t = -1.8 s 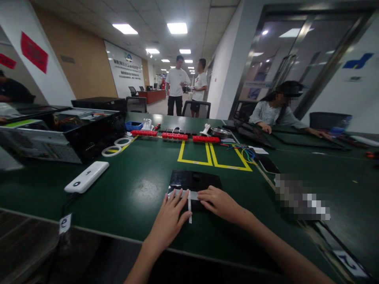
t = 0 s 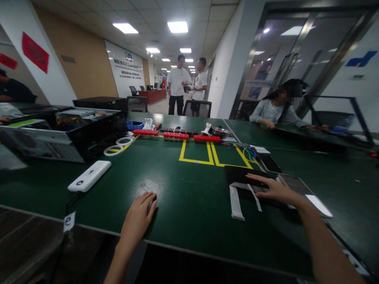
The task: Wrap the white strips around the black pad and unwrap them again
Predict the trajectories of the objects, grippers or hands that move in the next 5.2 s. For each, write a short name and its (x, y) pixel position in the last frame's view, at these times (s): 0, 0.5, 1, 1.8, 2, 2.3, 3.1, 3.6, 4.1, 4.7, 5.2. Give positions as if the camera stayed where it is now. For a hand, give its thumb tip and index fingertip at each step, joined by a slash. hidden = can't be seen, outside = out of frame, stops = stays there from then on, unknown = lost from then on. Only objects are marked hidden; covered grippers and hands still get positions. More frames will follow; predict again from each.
black pad: (251, 184) (251, 184) (251, 184) (247, 182) (229, 184) (204, 188) (198, 189) stops
white ribbon strip with thin tab: (248, 187) (249, 188) (268, 160) (269, 167) (269, 167) (269, 167) (269, 167) (269, 167) (278, 168) (289, 169) (205, 175)
right hand: (257, 194)/(245, 178) (270, 192)/(261, 190) (300, 176)/(301, 177) (247, 199)/(239, 180) (227, 202)/(221, 181) (196, 204)/(195, 186) (258, 165)/(255, 156) (301, 180)/(303, 181) (299, 180)/(300, 180) (307, 173)/(307, 171) (233, 173)/(226, 171)

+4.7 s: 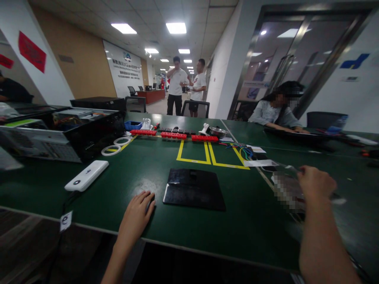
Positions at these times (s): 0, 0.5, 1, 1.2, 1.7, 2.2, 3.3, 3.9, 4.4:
black pad: (194, 189) (194, 189) (194, 189) (194, 189) (194, 189) (194, 189) (206, 186) (248, 186) (248, 186)
white ribbon strip with thin tab: (274, 164) (199, 172) (186, 190) (186, 190) (185, 190) (184, 191) (191, 190) (241, 187) (244, 188)
left hand: (154, 202)/(155, 194) (152, 197)/(156, 189) (191, 216)/(189, 193) (192, 214)/(188, 191) (194, 218)/(188, 194) (195, 225)/(189, 197) (145, 201)/(147, 191) (148, 203)/(149, 194) (149, 203)/(150, 195)
right hand: (300, 171)/(299, 169) (228, 171)/(222, 170) (199, 197)/(191, 194) (197, 196)/(191, 193) (196, 200)/(190, 196) (193, 215)/(189, 195) (192, 205)/(184, 184) (241, 195)/(231, 177) (262, 195)/(250, 183)

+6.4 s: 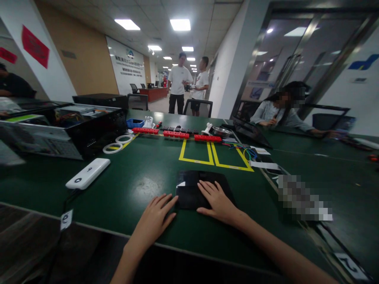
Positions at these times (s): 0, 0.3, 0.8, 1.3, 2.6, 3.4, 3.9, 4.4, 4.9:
white ribbon strip with thin tab: (271, 166) (271, 166) (271, 166) (274, 167) (192, 194) stops
left hand: (174, 213)/(179, 198) (177, 209)/(183, 199) (174, 207)/(182, 197) (175, 208)/(182, 197) (181, 216)/(187, 198) (197, 223)/(194, 198) (195, 232)/(196, 204) (194, 230)/(196, 204) (187, 219)/(189, 197)
right hand: (198, 210)/(197, 185) (200, 202)/(195, 182) (299, 182)/(302, 184) (306, 185)/(304, 188) (212, 198)/(204, 196) (213, 204)/(203, 201) (215, 208)/(203, 203) (197, 217)/(188, 196) (197, 218)/(189, 196)

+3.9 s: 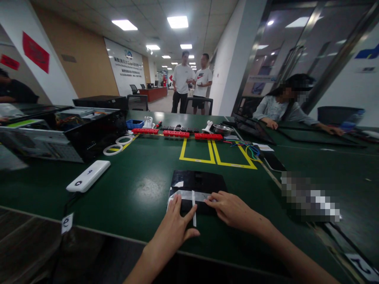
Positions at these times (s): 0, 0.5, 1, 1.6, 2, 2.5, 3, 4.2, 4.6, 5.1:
black pad: (199, 189) (199, 189) (199, 189) (201, 192) (230, 180) (249, 180) (249, 180) (249, 179) (242, 178) (202, 190)
white ribbon strip with thin tab: (192, 196) (189, 195) (191, 195) (190, 196) (222, 182) (242, 182) (246, 181) (271, 164) stops
left hand: (197, 234)/(197, 205) (195, 231)/(197, 205) (188, 220)/(190, 198) (164, 204)/(167, 196) (163, 205)/(167, 197) (164, 206)/(168, 198) (164, 206)/(168, 198) (165, 207)/(168, 199) (165, 207)/(168, 199) (168, 211)/(173, 198)
right hand: (217, 208)/(205, 204) (198, 218)/(188, 197) (197, 220)/(189, 197) (196, 215)/(186, 199) (226, 190)/(218, 184) (251, 188)/(241, 183) (264, 187)/(250, 178) (252, 180)/(249, 173) (239, 191)/(236, 176) (197, 213)/(196, 185)

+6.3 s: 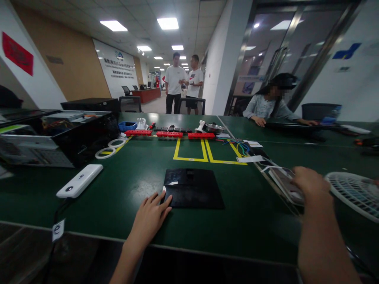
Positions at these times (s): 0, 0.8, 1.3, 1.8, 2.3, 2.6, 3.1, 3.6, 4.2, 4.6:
white ribbon strip with thin tab: (258, 159) (262, 158) (207, 157) (185, 186) stops
left hand: (168, 208)/(172, 197) (170, 206)/(174, 193) (166, 202)/(165, 188) (160, 196)/(162, 189) (191, 209)/(190, 190) (193, 210)/(190, 191) (193, 211)/(190, 192) (192, 212)/(190, 192) (181, 201)/(180, 186) (154, 200)/(155, 191)
right hand: (291, 175)/(292, 176) (297, 172)/(292, 172) (242, 163)/(237, 161) (208, 187)/(199, 186) (205, 191)/(199, 189) (206, 191)/(199, 190) (207, 196)/(200, 193) (215, 205)/(200, 192) (205, 184)/(195, 177) (190, 201)/(185, 184)

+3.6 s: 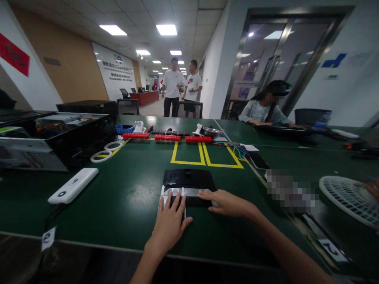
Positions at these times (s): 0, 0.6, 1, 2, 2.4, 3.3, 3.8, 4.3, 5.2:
black pad: (189, 186) (189, 186) (190, 188) (236, 181) (238, 182) (238, 182) (238, 182) (238, 182) (214, 184)
white ribbon strip with thin tab: (183, 192) (184, 193) (183, 193) (230, 184) (230, 183) (239, 162) (252, 160) (242, 165) (237, 165)
left hand: (189, 217)/(187, 196) (177, 206)/(177, 190) (150, 205)/(152, 195) (151, 208)/(151, 197) (151, 208)/(151, 197) stops
right hand: (211, 209)/(197, 197) (202, 188)/(192, 181) (186, 206)/(181, 188) (249, 194)/(233, 175) (253, 192)/(239, 183) (265, 165)/(262, 167) (286, 169)/(282, 172) (258, 168)/(258, 167) (208, 202)/(207, 179)

